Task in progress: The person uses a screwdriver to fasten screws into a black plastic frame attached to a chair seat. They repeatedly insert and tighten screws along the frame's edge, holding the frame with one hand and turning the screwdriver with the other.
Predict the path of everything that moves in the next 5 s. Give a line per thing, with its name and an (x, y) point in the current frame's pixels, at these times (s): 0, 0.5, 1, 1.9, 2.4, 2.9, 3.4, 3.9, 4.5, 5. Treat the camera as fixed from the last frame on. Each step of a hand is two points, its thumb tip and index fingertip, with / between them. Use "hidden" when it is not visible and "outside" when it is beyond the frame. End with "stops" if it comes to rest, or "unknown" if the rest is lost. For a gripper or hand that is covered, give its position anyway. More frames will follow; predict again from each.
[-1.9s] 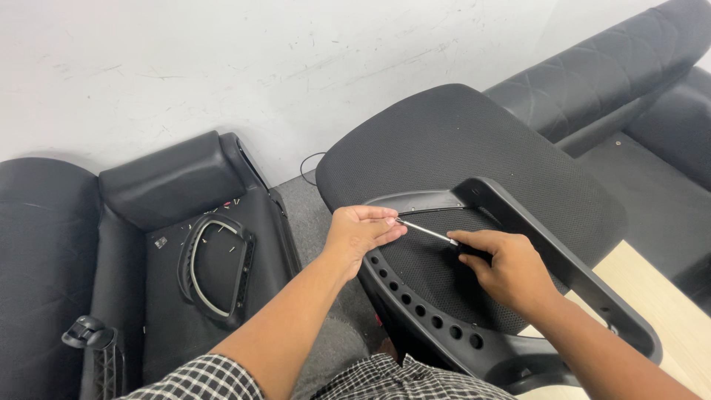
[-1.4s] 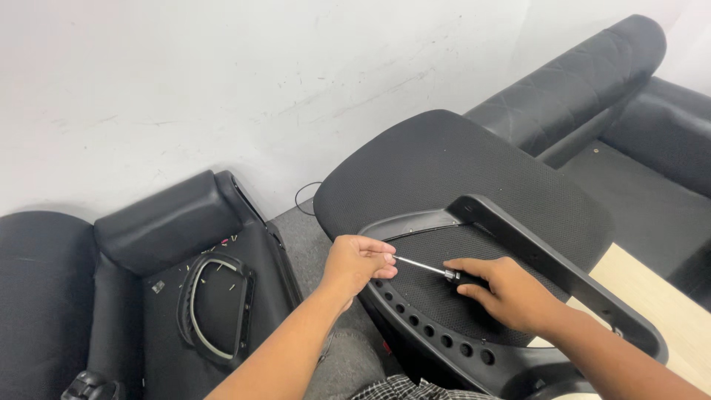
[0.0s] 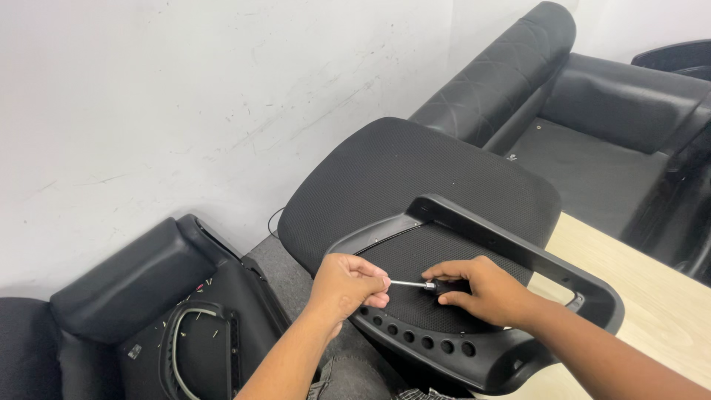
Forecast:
black-handled screwdriver: (433, 287) (436, 273) (453, 221) (471, 233) (481, 220) (447, 219) (444, 215) (440, 219) (418, 215) (417, 205)
black plastic armrest frame with holes: (462, 348) (462, 348) (462, 348) (463, 348) (451, 320) stops
left hand: (387, 280)/(386, 279) (381, 264)/(381, 264) (382, 250)/(375, 245) (341, 253)/(345, 269) (338, 236)/(340, 252) (401, 293)/(374, 261) (403, 302)/(383, 282) (408, 323)/(384, 286) (399, 332)/(393, 290) (404, 330)/(394, 290)
right hand: (441, 301)/(419, 275) (456, 292)/(450, 272) (505, 208)/(494, 206) (533, 211)/(521, 215) (532, 201)/(527, 194) (460, 214)/(457, 198) (459, 209)/(459, 198) (448, 203)/(452, 194) (431, 199)/(418, 190) (442, 195)/(415, 179)

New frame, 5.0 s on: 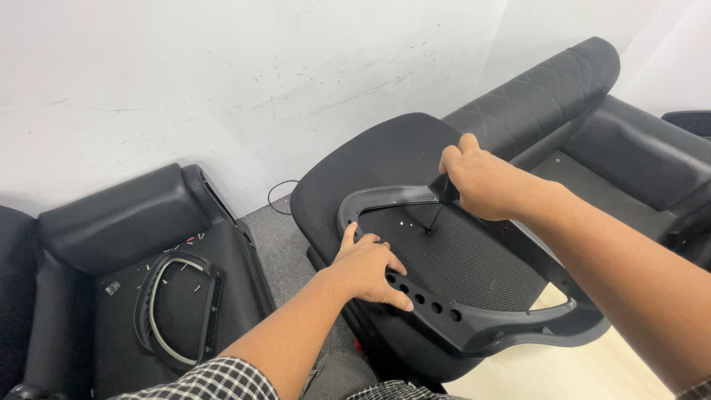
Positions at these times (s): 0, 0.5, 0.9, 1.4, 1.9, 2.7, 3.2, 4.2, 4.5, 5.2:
black-handled screwdriver: (447, 196) (446, 200) (445, 203) (442, 205) (442, 208) (453, 204) (454, 204) (466, 269) stops
left hand: (407, 314)/(402, 276) (410, 316)/(400, 276) (411, 317)/(400, 276) (412, 318)/(399, 276) (400, 316)/(401, 277) (397, 311)/(404, 281) (395, 311)/(403, 282) (399, 317)/(403, 278) (395, 321)/(405, 280) (407, 336)/(406, 285)
right hand: (474, 190)/(450, 169) (458, 182)/(456, 181) (446, 180)/(460, 180) (444, 181)/(449, 178) (440, 181)/(452, 178) (458, 193)/(462, 175) (463, 183)/(465, 181) (481, 293)/(475, 268) (468, 287)/(481, 275) (464, 291)/(479, 288)

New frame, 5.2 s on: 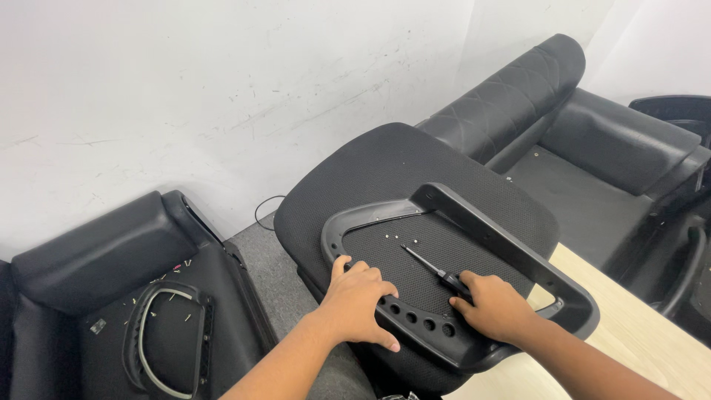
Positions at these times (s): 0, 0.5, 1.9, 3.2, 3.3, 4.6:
black-handled screwdriver: (449, 279) (452, 285) (406, 224) (383, 212) (385, 212) (377, 221)
black plastic armrest frame with holes: (444, 329) (449, 338) (454, 360) (453, 366) stops
left hand: (396, 353)/(393, 300) (407, 330)/(399, 296) (373, 308)/(357, 245) (372, 314)/(365, 252) (371, 315)/(365, 252) (373, 303)/(364, 251)
right hand: (451, 301)/(466, 297) (458, 308)/(471, 308) (415, 229)/(424, 205) (375, 198)/(389, 181) (377, 192)/(399, 182) (371, 205)/(383, 201)

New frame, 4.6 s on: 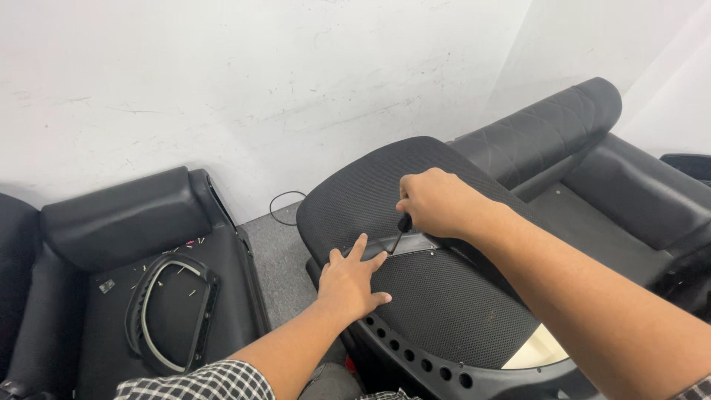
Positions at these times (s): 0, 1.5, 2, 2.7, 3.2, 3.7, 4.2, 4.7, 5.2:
black-handled screwdriver: (404, 223) (409, 223) (421, 228) (415, 231) (418, 230) (427, 219) (437, 219) stops
black plastic armrest frame with holes: (461, 378) (433, 369) (408, 352) (396, 345) (393, 344) (411, 350) (417, 352) stops
left hand: (388, 304)/(384, 252) (374, 292)/(390, 245) (384, 291)/(390, 234) (395, 300)/(382, 243) (385, 278)/(352, 254) (392, 269)/(373, 259) (402, 267)/(389, 246) (403, 277)/(388, 241) (406, 262)/(401, 256)
right hand: (401, 206)/(413, 204) (410, 212)/(411, 208) (408, 213)/(436, 206) (401, 213)/(423, 210) (409, 213)/(423, 212) (422, 201)/(430, 193) (432, 193)/(453, 200) (419, 198)/(448, 206) (443, 214)/(437, 211)

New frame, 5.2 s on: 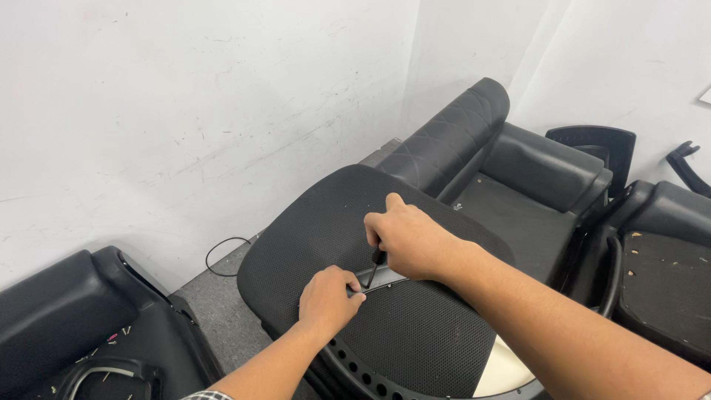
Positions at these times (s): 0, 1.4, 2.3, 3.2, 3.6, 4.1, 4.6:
left hand: (362, 299)/(355, 293) (373, 303)/(370, 293) (380, 327)/(368, 295) (372, 321)/(368, 290) (368, 314)/(368, 289) (371, 295)/(370, 288) (373, 288)/(366, 286)
right hand: (386, 247)/(380, 245) (371, 250)/(375, 243) (364, 238)/(383, 232) (382, 261)/(378, 259) (362, 250)/(385, 247) (377, 259)/(365, 249) (367, 237)/(367, 218)

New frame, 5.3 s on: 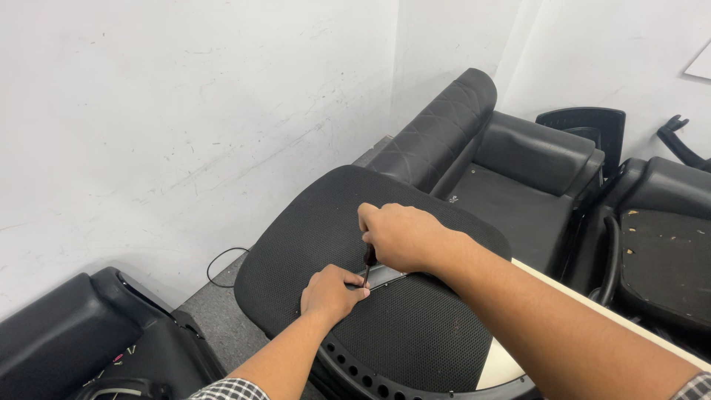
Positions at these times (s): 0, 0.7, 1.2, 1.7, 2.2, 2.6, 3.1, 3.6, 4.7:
left hand: (367, 293)/(366, 288) (366, 294)/(365, 290) (370, 291)/(364, 287) (372, 294)/(364, 291) (379, 302)/(364, 290) (384, 300)/(363, 290) (371, 301)/(363, 288) (362, 293)/(364, 287) (366, 292)/(362, 290)
right hand: (367, 236)/(374, 233) (354, 234)/(378, 234) (353, 234)/(379, 228) (357, 242)/(367, 229) (368, 238)/(375, 238) (358, 241)/(376, 236) (382, 250)/(378, 256) (380, 257)/(375, 262) (353, 238)/(373, 232)

